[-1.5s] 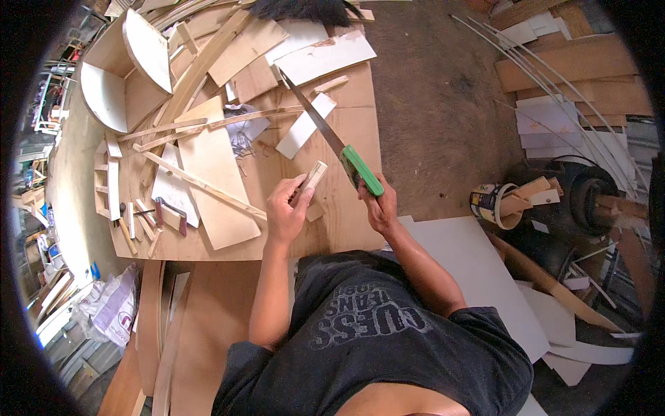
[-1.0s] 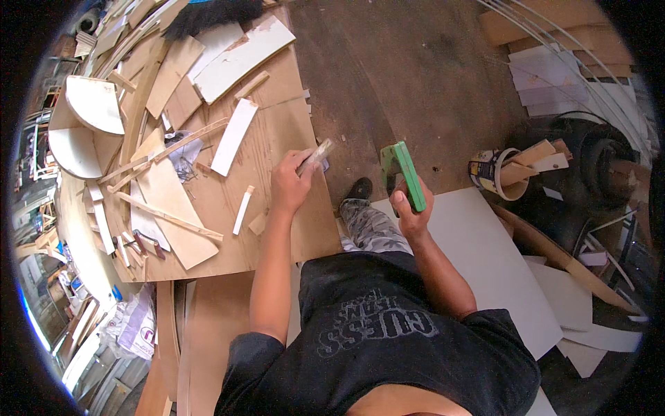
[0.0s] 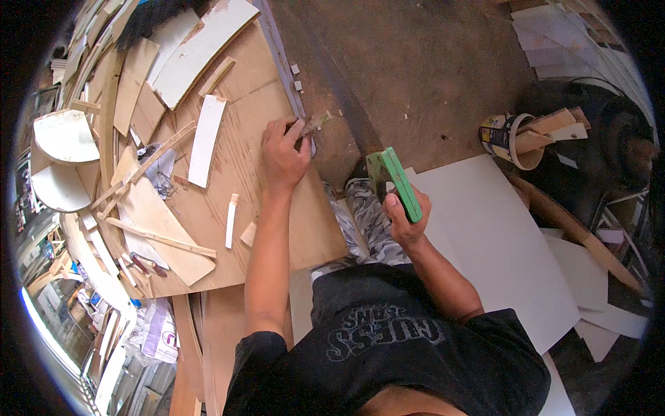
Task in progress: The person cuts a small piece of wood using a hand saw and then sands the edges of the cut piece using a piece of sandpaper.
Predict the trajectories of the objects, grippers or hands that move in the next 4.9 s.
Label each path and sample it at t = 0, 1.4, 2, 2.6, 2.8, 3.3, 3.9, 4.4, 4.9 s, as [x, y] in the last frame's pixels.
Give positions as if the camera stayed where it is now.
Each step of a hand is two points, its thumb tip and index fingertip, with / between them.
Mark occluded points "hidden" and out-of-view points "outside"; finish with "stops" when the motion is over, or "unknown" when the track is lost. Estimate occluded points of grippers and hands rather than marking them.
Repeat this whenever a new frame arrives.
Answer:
hand saw with green handle: [369, 144] [342, 149] [344, 149] [341, 149] [343, 154] [341, 143] [346, 173] [342, 162] [341, 172]
short wooden stick: [312, 126] [308, 125] [307, 128] [307, 128] [307, 129] [307, 129] [306, 128] [301, 125] [308, 109]
left hand: [305, 136]/[304, 119] [318, 135]/[315, 123] [319, 136]/[316, 123] [318, 136]/[315, 124] [317, 136]/[313, 124] [319, 137]/[316, 123] [316, 137]/[313, 124] [311, 131]/[310, 119] [303, 116]/[302, 103]
right hand: [387, 196]/[390, 201] [352, 196]/[355, 207] [353, 200]/[356, 206] [351, 197]/[354, 203] [351, 205]/[353, 208] [354, 199]/[355, 199] [356, 226]/[358, 233] [351, 215]/[357, 224] [345, 222]/[350, 226]

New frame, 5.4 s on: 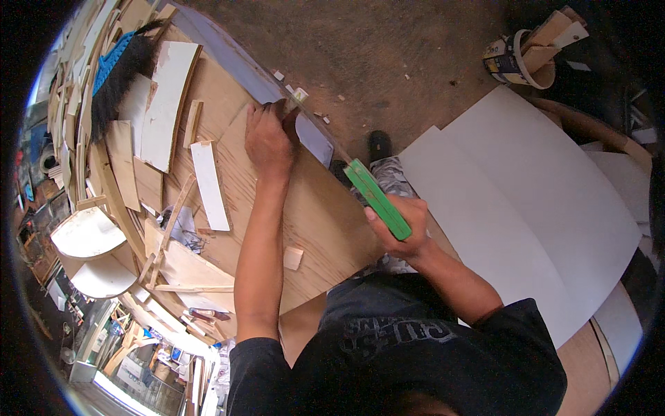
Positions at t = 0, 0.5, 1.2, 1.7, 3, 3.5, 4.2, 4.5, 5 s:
hand saw with green handle: [341, 152] [332, 150] [349, 163] [347, 158] [337, 156] [341, 155] [335, 148] [323, 138] [331, 141]
short wooden stick: [289, 106] [288, 108] [288, 107] [289, 108] [285, 112] [277, 108] [274, 112] [276, 109] [279, 107]
left hand: [292, 111]/[284, 101] [292, 113]/[283, 103] [290, 110]/[280, 103] [292, 115]/[284, 106] [281, 119]/[277, 108] [277, 119]/[272, 105] [273, 121]/[266, 107] [276, 118]/[269, 107] [279, 116]/[272, 105]
right hand: [368, 212]/[379, 219] [358, 204]/[362, 202] [378, 225]/[387, 229] [377, 218]/[386, 222] [378, 224]/[382, 223] [388, 223]/[395, 224] [380, 209]/[382, 204] [368, 204]/[370, 201] [372, 207]/[375, 201]

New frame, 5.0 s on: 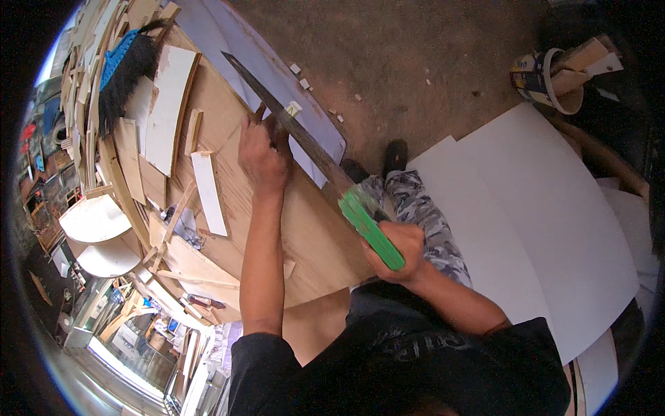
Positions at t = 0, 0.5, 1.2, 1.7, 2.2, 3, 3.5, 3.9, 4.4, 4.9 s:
hand saw with green handle: [328, 168] [302, 143] [325, 168] [295, 132] [303, 144] [321, 164] [335, 175] [321, 149] [382, 125] [380, 121]
left hand: [281, 131]/[273, 119] [277, 132]/[272, 121] [273, 129]/[269, 116] [276, 126]/[273, 117] [280, 126]/[274, 119] [270, 122]/[267, 115] [277, 121]/[270, 115] [290, 119]/[282, 109] [277, 121]/[268, 105] [275, 122]/[264, 110]
right hand: [361, 241]/[365, 235] [338, 214]/[344, 212] [367, 243]/[373, 242] [334, 202]/[334, 199] [340, 218]/[343, 212] [365, 240]/[367, 238] [367, 243]/[367, 234] [352, 217]/[355, 212] [397, 226]/[401, 224] [404, 208]/[405, 227]

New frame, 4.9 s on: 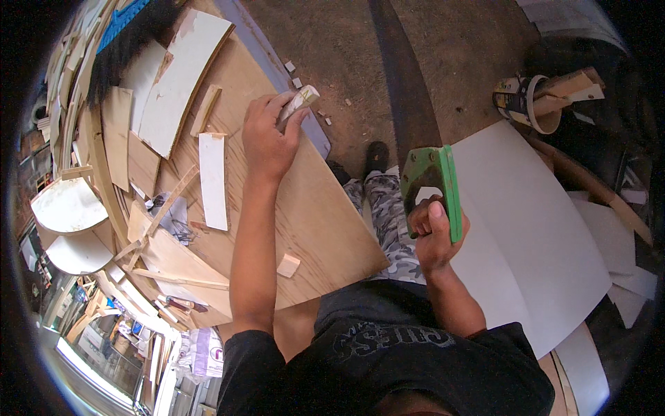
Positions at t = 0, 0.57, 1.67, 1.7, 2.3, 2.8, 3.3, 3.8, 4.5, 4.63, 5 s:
hand saw with green handle: [416, 125] [364, 115] [335, 107] [335, 108] [339, 113] [333, 109] [341, 118] [345, 129] [353, 136] [347, 128] [349, 127]
short wooden stick: [295, 106] [294, 118] [291, 122] [291, 123] [294, 123] [292, 117] stops
left hand: [302, 111]/[292, 97] [303, 122]/[297, 104] [298, 125]/[295, 107] [298, 126]/[295, 107] [298, 125]/[297, 108] [296, 123]/[296, 106] [293, 122]/[294, 105] [291, 119]/[290, 103] [295, 123]/[296, 106] stops
right hand: [434, 203]/[429, 221] [431, 162]/[423, 189] [409, 145]/[403, 173] [409, 145]/[403, 173] [411, 151]/[409, 180] [412, 148]/[410, 174] [412, 161]/[411, 189] [418, 167]/[417, 195] [423, 179]/[422, 207] [422, 170]/[420, 198] [419, 171]/[418, 199]

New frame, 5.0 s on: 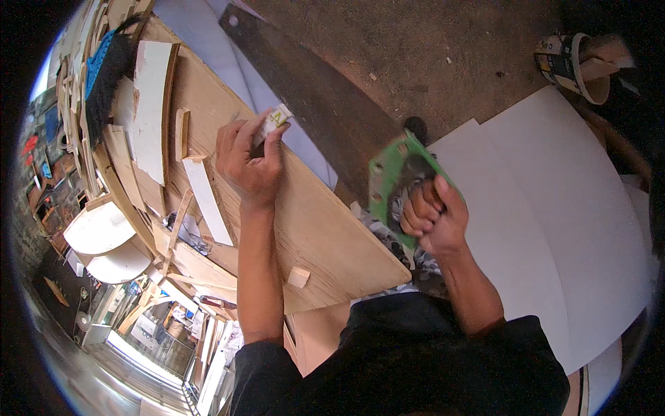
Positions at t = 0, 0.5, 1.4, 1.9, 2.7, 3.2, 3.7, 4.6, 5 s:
hand saw with green handle: [341, 123] [324, 102] [317, 93] [320, 103] [340, 124] [336, 112] [331, 99] [347, 135] [343, 130]
short wooden stick: [271, 124] [274, 121] [272, 125] [275, 126] [274, 125] [270, 117] [273, 115] [264, 112] [265, 111]
right hand: [439, 173]/[439, 209] [425, 144]/[427, 182] [420, 127]/[426, 166] [424, 138]/[428, 178] [436, 176]/[439, 212] [430, 156]/[434, 194] [427, 141]/[430, 178] [440, 178]/[440, 213] [434, 178]/[433, 211]

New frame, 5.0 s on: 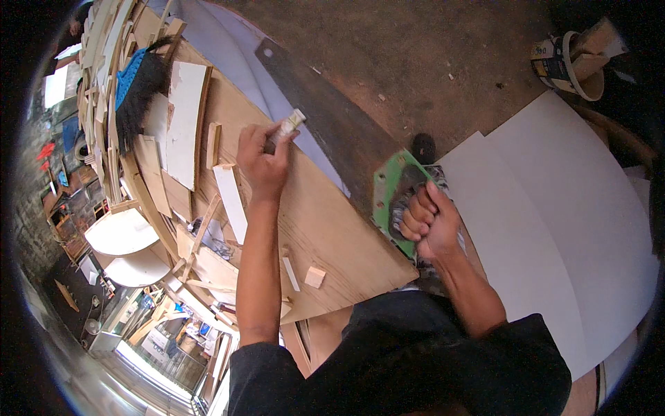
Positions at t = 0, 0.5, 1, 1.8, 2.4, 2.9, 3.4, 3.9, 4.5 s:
hand saw with green handle: [351, 141] [345, 125] [357, 141] [360, 141] [336, 112] [348, 128] [324, 103] [339, 124] [360, 91]
left hand: [292, 134]/[282, 125] [292, 134]/[283, 124] [287, 129]/[281, 118] [288, 128]/[278, 119] [287, 125]/[278, 115] [288, 127]/[279, 118] [282, 124]/[274, 115] [286, 129]/[279, 119] [286, 130]/[272, 117]
right hand: [430, 178]/[432, 207] [432, 154]/[438, 186] [441, 173]/[446, 206] [447, 174]/[449, 205] [422, 139]/[427, 170] [433, 160]/[439, 192] [410, 126]/[418, 159] [423, 153]/[430, 185] [462, 136]/[461, 174]

